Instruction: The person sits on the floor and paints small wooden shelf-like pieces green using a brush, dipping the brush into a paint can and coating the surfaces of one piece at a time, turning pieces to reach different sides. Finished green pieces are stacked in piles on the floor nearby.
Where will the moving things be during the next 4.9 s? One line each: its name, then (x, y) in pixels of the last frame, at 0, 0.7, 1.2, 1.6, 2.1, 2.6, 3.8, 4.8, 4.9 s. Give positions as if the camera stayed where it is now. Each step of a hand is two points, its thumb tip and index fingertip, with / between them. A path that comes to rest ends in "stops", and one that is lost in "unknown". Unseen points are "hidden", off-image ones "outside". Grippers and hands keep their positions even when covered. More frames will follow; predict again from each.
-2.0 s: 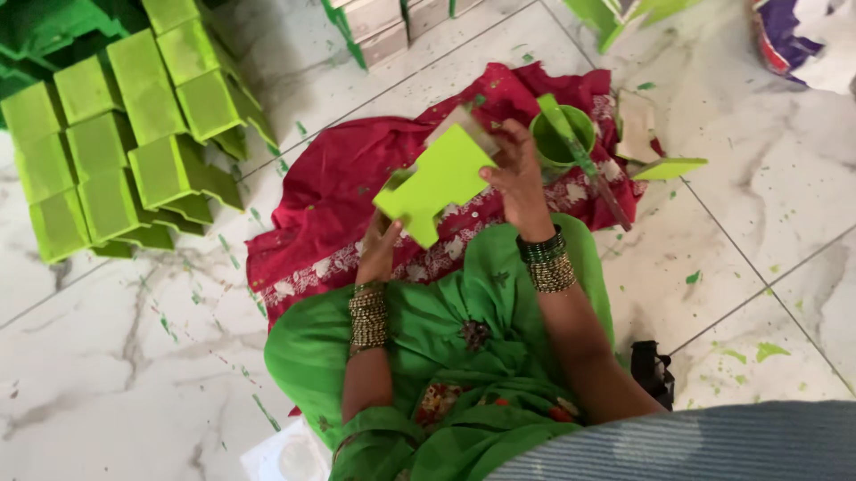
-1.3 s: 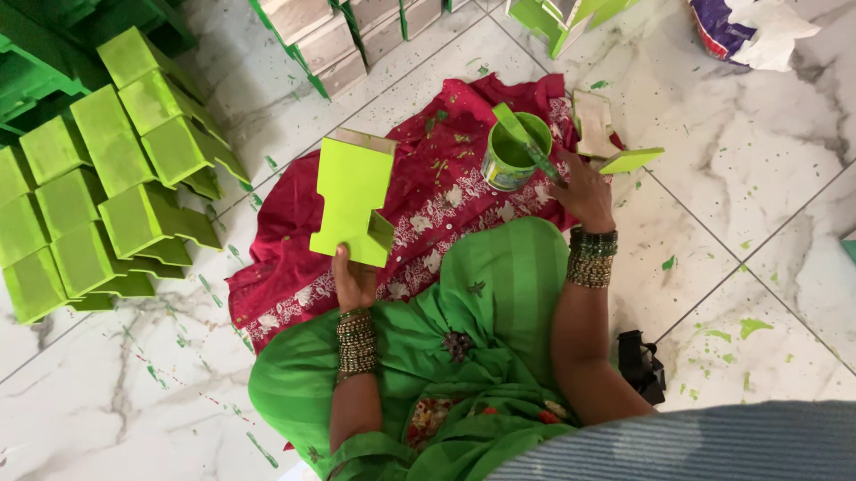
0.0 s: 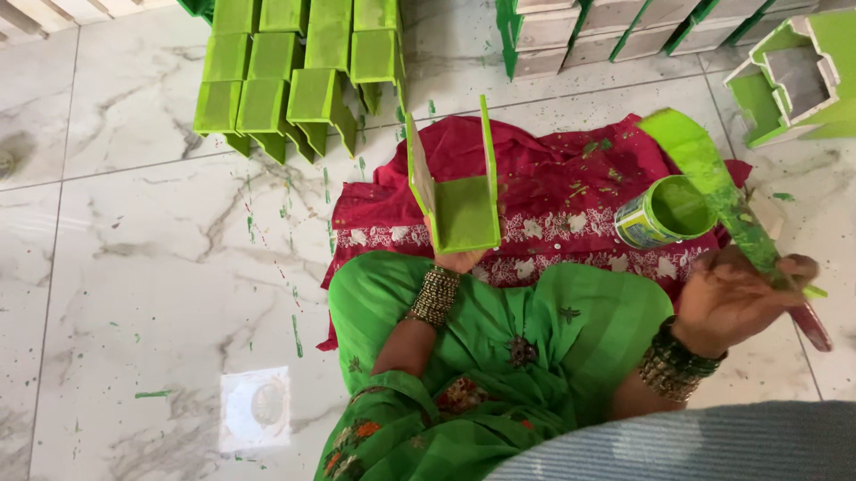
lime green U-shaped wooden shelf piece: (457, 191) (496, 202) (495, 199) (493, 204) (492, 205) (492, 205) stops
paint-covered brush with red handle: (742, 227) (600, 273) (602, 285) (601, 286) (591, 286) (556, 327) (578, 294) (562, 305) (566, 301)
left hand: (426, 213)/(484, 192) (450, 206)/(492, 196) (447, 205)/(495, 197) (446, 213)/(495, 205) (445, 211)/(493, 204) stops
right hand: (800, 294)/(772, 271) (667, 329)/(653, 281) (658, 341)/(644, 293) (657, 344)/(650, 300) (629, 362)/(630, 341) (589, 376)/(591, 346) (603, 342)/(614, 309) (591, 360)/(602, 344) (590, 350)/(602, 315)

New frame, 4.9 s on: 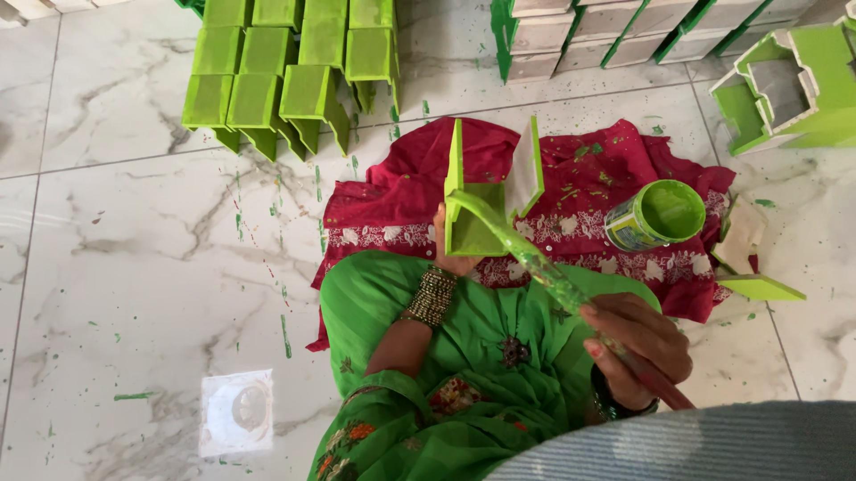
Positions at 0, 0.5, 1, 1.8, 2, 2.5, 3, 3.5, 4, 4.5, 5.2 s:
lime green U-shaped wooden shelf piece: (487, 192) (487, 198) (488, 200) (489, 204) (487, 189) (482, 173) (497, 172) (463, 193) (455, 189) (448, 188) (447, 202)
paint-covered brush with red handle: (566, 293) (565, 283) (569, 278) (552, 275) (586, 264) (657, 255) (783, 247) (769, 274) (770, 271) (718, 255) (692, 239)
left hand: (437, 204)/(481, 197) (440, 205)/(485, 197) (439, 206)/(485, 199) (440, 207)/(484, 199) (439, 205)/(479, 195) (436, 207)/(474, 193) (453, 210)/(474, 195) (424, 213)/(473, 198) (419, 211)/(467, 194) (409, 219)/(449, 198) (410, 228)/(447, 209)
right hand: (589, 342)/(602, 307) (574, 316)/(587, 284) (580, 313)/(592, 283) (555, 305)/(568, 273) (596, 328)/(618, 293) (665, 291)/(688, 263) (781, 266)/(804, 248) (775, 264)/(790, 267) (754, 268)/(783, 260) (701, 256)/(726, 249) (675, 235)/(686, 237)

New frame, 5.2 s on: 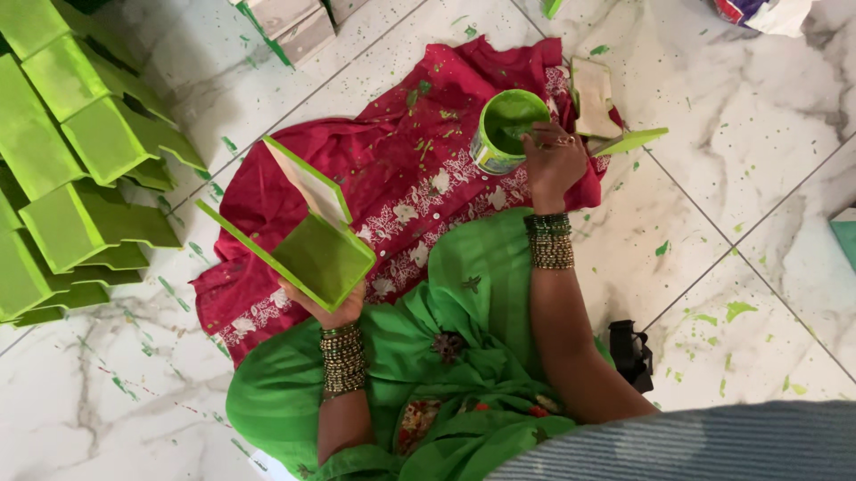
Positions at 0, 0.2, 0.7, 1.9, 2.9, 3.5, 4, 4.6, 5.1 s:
lime green U-shaped wooden shelf piece: (302, 234) (305, 234) (311, 225) (294, 199) (285, 214) (274, 214) (281, 211) (302, 196) (312, 202)
paint-covered brush with red handle: (542, 134) (543, 134) (576, 131) (583, 165) (607, 173) (486, 241) (392, 334) (385, 323) (388, 311)
left hand: (281, 286)/(309, 237) (282, 285)/(310, 236) (284, 278)/(314, 235) (273, 257)/(296, 212) (270, 271)/(294, 225) (274, 278)/(291, 230) (282, 279)/(299, 233) (273, 262)/(295, 230) (272, 267)/(293, 234)
right hand: (527, 137)/(536, 135) (528, 136)/(538, 137) (575, 130)/(585, 125) (589, 178)/(600, 159) (623, 174)/(632, 178) (517, 270)/(519, 242) (391, 345)/(397, 341) (408, 336)/(385, 341) (411, 322)/(385, 325)

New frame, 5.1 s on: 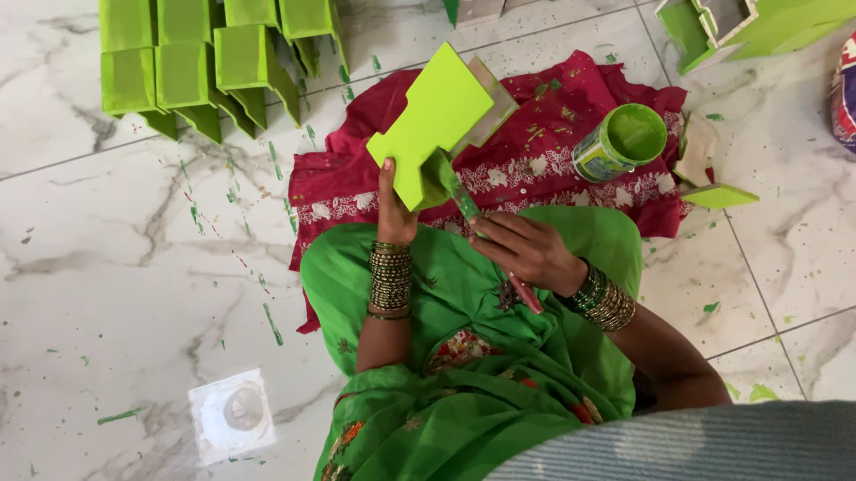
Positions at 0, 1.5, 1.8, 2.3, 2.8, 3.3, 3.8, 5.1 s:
paint-covered brush with red handle: (483, 227) (497, 246) (479, 228) (477, 227) (490, 235) (505, 235) (467, 221) (504, 228)
right hand: (497, 246)/(477, 236) (515, 276)/(496, 265) (492, 252)/(474, 239) (491, 249)/(469, 233) (505, 258)/(484, 242) (520, 266)/(501, 248) (474, 238)/(451, 221) (519, 261)/(498, 237)

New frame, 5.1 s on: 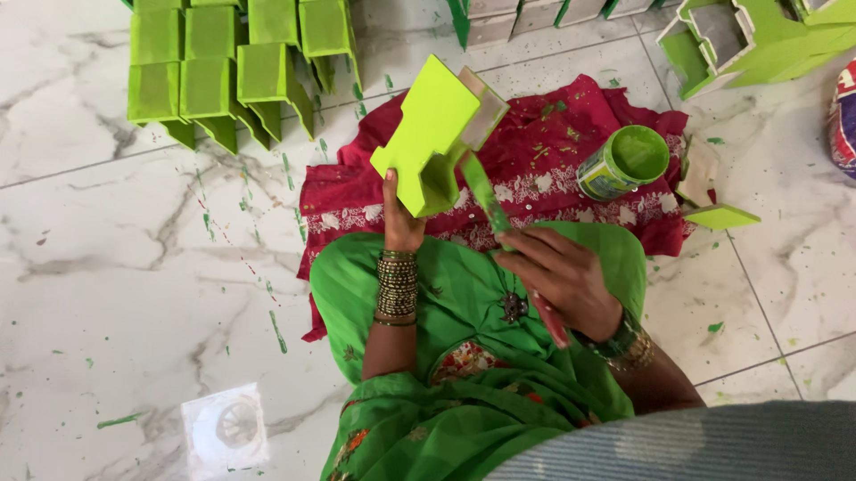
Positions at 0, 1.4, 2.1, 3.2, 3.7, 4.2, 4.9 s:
lime green U-shaped wooden shelf piece: (436, 136) (425, 130) (420, 127) (388, 145) (395, 151) (408, 153) (424, 140)
paint-covered brush with red handle: (510, 243) (514, 274) (576, 252) (682, 171) (662, 167) (664, 170) (714, 202)
left hand: (386, 175)/(408, 160) (381, 175)/(406, 161) (385, 178)/(406, 160) (355, 195)/(375, 170) (363, 194)/(382, 179) (371, 193)/(391, 176) (385, 182)/(408, 164)
right hand: (524, 276)/(504, 251) (532, 302)/(510, 286) (559, 257)/(585, 243) (671, 175)/(684, 165) (651, 170)/(657, 167) (652, 174)/(658, 172) (711, 210)/(733, 204)

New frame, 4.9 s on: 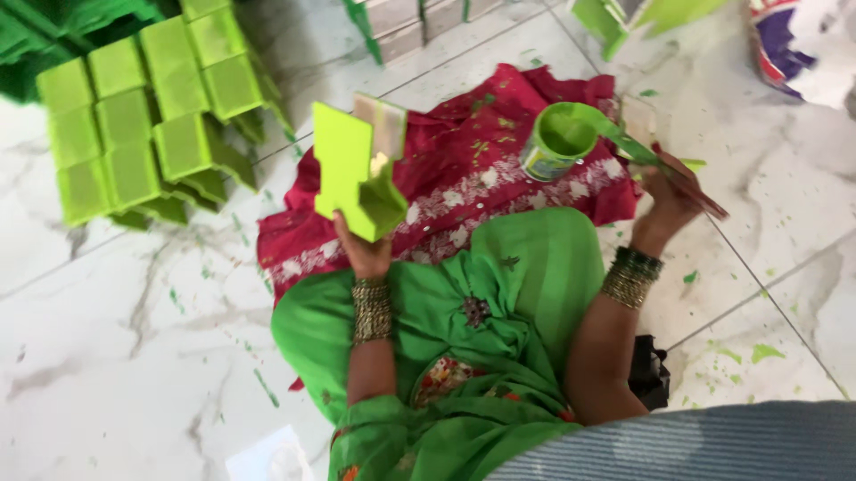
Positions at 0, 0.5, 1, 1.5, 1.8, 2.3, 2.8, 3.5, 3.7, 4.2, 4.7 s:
lime green U-shaped wooden shelf piece: (361, 167) (349, 157) stops
paint-covered brush with red handle: (651, 160) (627, 176) (637, 171) (443, 235) (415, 230) (416, 227) (404, 227) (418, 234) (431, 254) (420, 252) (442, 248)
left hand: (333, 218)/(353, 193) (318, 211)/(344, 182) (312, 209)/(338, 184) (314, 216)/(338, 188) stops
right hand: (650, 169)/(669, 158) (643, 176)/(647, 176) (637, 173)/(650, 165) (450, 253)/(457, 241) (414, 240)/(416, 228) (413, 237)/(415, 221) (396, 228)/(397, 214) (414, 245)/(420, 231) (432, 267)/(437, 253) (418, 260)/(420, 248) (441, 261)/(446, 249)

